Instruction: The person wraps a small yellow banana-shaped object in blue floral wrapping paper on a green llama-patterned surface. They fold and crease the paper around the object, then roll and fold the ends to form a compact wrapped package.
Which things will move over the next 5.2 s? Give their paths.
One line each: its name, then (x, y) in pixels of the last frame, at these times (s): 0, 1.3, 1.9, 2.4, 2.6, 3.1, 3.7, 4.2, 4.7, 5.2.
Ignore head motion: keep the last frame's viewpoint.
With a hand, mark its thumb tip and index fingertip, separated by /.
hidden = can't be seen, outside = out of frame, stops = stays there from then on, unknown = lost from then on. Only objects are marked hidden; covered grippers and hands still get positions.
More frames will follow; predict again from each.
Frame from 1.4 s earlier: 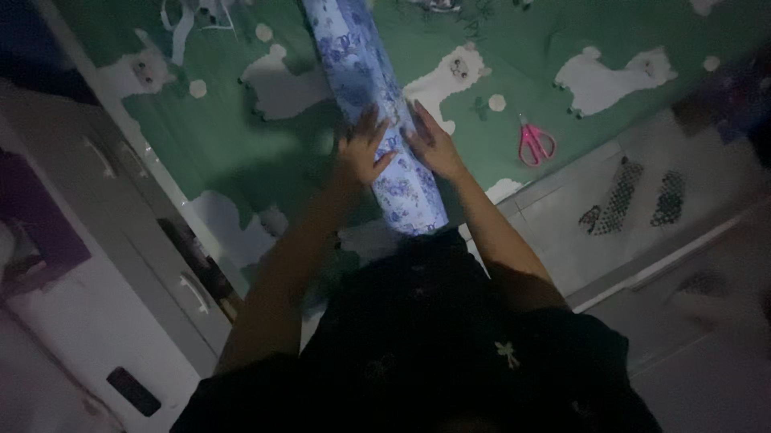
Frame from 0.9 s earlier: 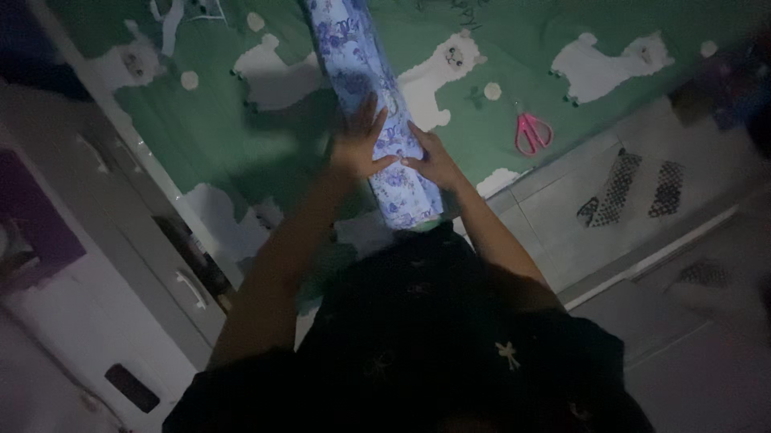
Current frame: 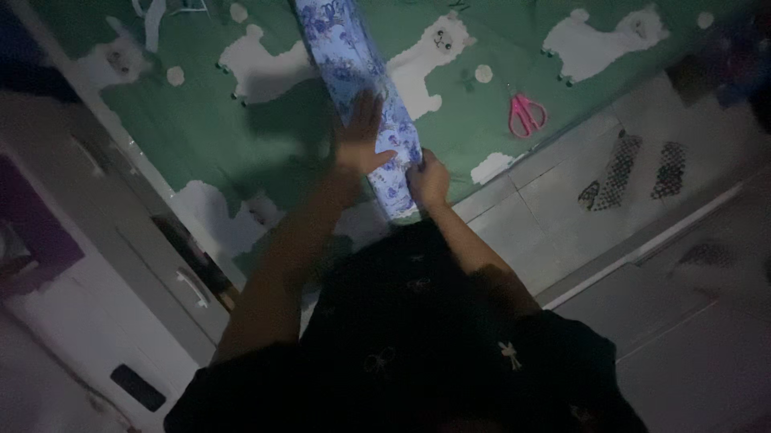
left hand: (394, 156)/(377, 98) (400, 157)/(386, 98) (402, 148)/(401, 110) (401, 141)/(399, 110) (398, 154)/(411, 139) (397, 160)/(406, 131) (395, 157)/(407, 131) (396, 154)/(411, 134) (397, 152)/(401, 127) (391, 154)/(403, 143)
right hand: (412, 166)/(420, 151) (410, 115)/(405, 118) (442, 198)/(434, 208) (439, 193)/(440, 194) (447, 194)/(449, 192) (428, 128)/(426, 138) (412, 158)/(413, 149) (397, 184)/(399, 160) (399, 194)/(400, 171) (374, 208)/(395, 177)

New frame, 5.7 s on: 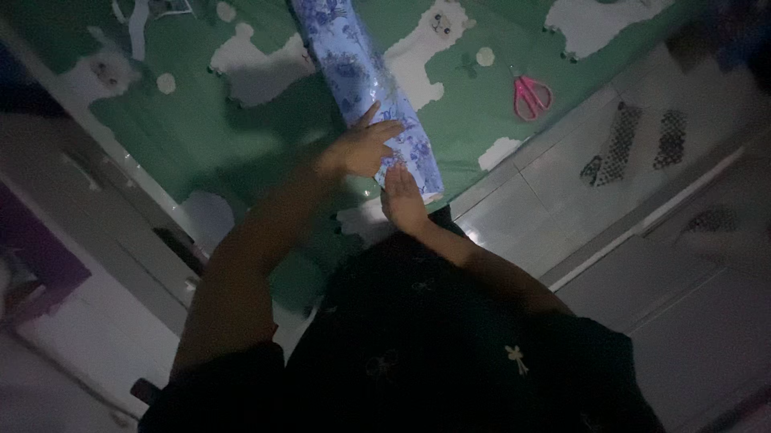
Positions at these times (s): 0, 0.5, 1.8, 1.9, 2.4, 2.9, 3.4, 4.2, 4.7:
blue floral wrapping paper package: (365, 84) (337, 90) (323, 143) (322, 142) (325, 143) (323, 144) (323, 145) (320, 142) (319, 138)
left hand: (380, 162)/(389, 158) (387, 157)/(396, 144) (395, 152)/(392, 127) (398, 168)/(391, 131) (395, 170)/(399, 132) (372, 136)/(356, 118) (371, 133)/(354, 124) (363, 121)/(353, 120) (344, 131)/(344, 104)
right hand: (386, 193)/(392, 168) (406, 184)/(409, 159) (412, 165)/(409, 133) (412, 164)/(409, 131) (419, 142)/(411, 132) (412, 148)/(410, 117) (411, 149)/(408, 118) (415, 165)/(404, 127) (364, 159)/(352, 117)

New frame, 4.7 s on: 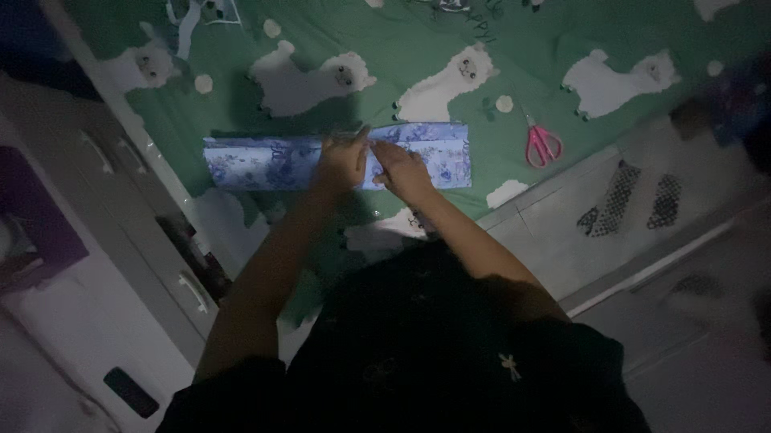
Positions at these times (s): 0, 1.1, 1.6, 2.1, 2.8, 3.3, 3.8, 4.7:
left hand: (362, 157)/(366, 132) (363, 154)/(362, 148) (370, 164)/(367, 148) (374, 174)/(366, 147) (378, 176)/(365, 149) (381, 162)/(372, 146) (361, 156)/(366, 146) (337, 165)/(340, 156)
right hand: (377, 185)/(372, 145) (380, 184)/(370, 146) (382, 184)/(371, 148) (382, 180)/(376, 147) (424, 193)/(416, 158) (434, 192)/(428, 162) (386, 188)/(377, 160) (383, 188)/(365, 158)

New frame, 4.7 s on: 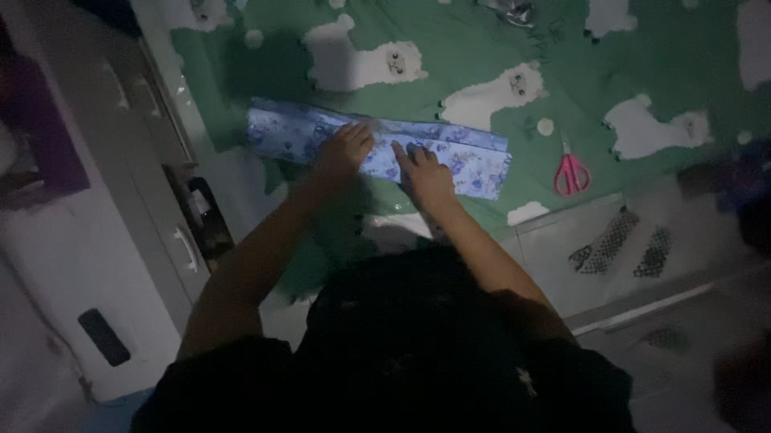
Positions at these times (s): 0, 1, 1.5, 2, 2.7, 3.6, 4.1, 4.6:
clear tape piece: hidden hidden hidden hidden (374, 224) (389, 217) (396, 136) (408, 137)
left hand: (365, 145)/(370, 137) (370, 149)/(375, 130) (374, 154)/(372, 144) (376, 145)/(370, 140) (377, 140)/(380, 126) stops
right hand: (406, 178)/(396, 145) (415, 176)/(398, 141) (405, 177)/(393, 140) (384, 145)/(394, 129) (416, 207)/(412, 198) (397, 215)/(397, 213) (400, 136)/(412, 123) (417, 133)/(425, 130)

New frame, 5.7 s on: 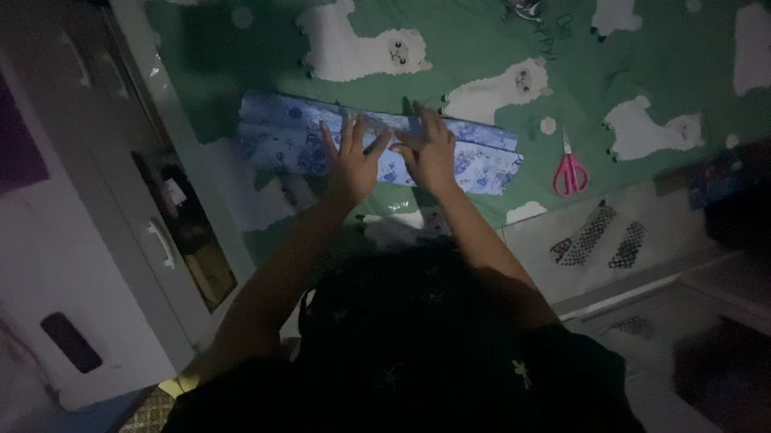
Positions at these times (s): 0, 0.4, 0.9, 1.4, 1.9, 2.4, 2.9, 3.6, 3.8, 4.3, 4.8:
clear tape piece: (399, 207) (399, 207) (400, 204) (401, 201) (419, 197) (413, 140) (430, 122) (458, 133) (444, 140) (427, 143) hidden
left hand: (373, 155)/(387, 125) (378, 147)/(378, 120) (378, 137)/(377, 114) (375, 143)/(380, 109) (362, 126)/(361, 104) (333, 114)/(321, 98) (393, 133)/(397, 118) (423, 186)/(412, 133) (423, 184)/(418, 136) (421, 184)/(418, 137) (420, 181)/(431, 142)
right hand: (393, 151)/(399, 135) (398, 143)/(397, 132) (411, 195)/(407, 178) (405, 200)/(403, 188) (417, 205)/(419, 198) (415, 136)/(422, 135) (439, 108)/(436, 103) (467, 134)/(461, 129) (447, 141)/(442, 132) (435, 148)/(430, 133) (433, 128)/(432, 112)

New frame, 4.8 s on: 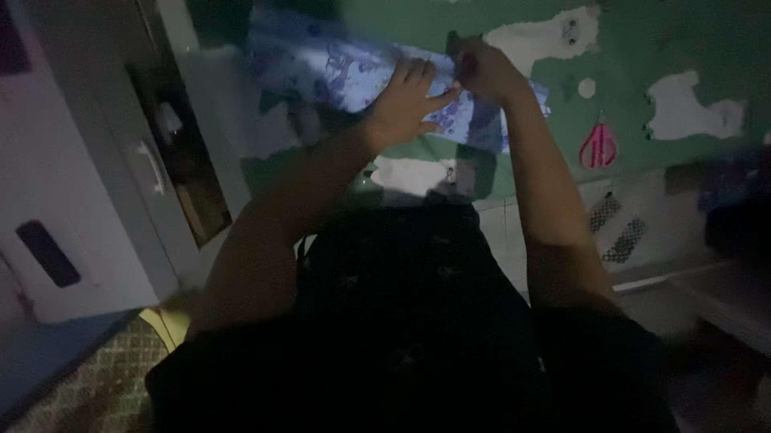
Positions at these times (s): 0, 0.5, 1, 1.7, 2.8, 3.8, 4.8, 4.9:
blue floral wrapping paper package: (398, 84) (400, 74) (397, 74) (414, 53) (400, 54) (408, 60) (412, 53) (413, 53)
clear tape piece: hidden hidden hidden hidden (405, 103) (394, 25) (378, 28) (381, 28)
left hand: (438, 130)/(458, 86) (442, 115)/(456, 80) (438, 117)/(455, 73) (435, 50)/(433, 47) (345, 57)/(342, 33) (383, 51)/(379, 31) (372, 41)/(363, 37) (377, 37)/(359, 35)
right hand: (460, 73)/(462, 55) (472, 95)/(464, 74) (464, 95)/(455, 71) (407, 141)/(400, 111) (414, 101)/(413, 99) (404, 20)/(404, 4) (384, 29)/(392, 4) (384, 27)/(391, 4)

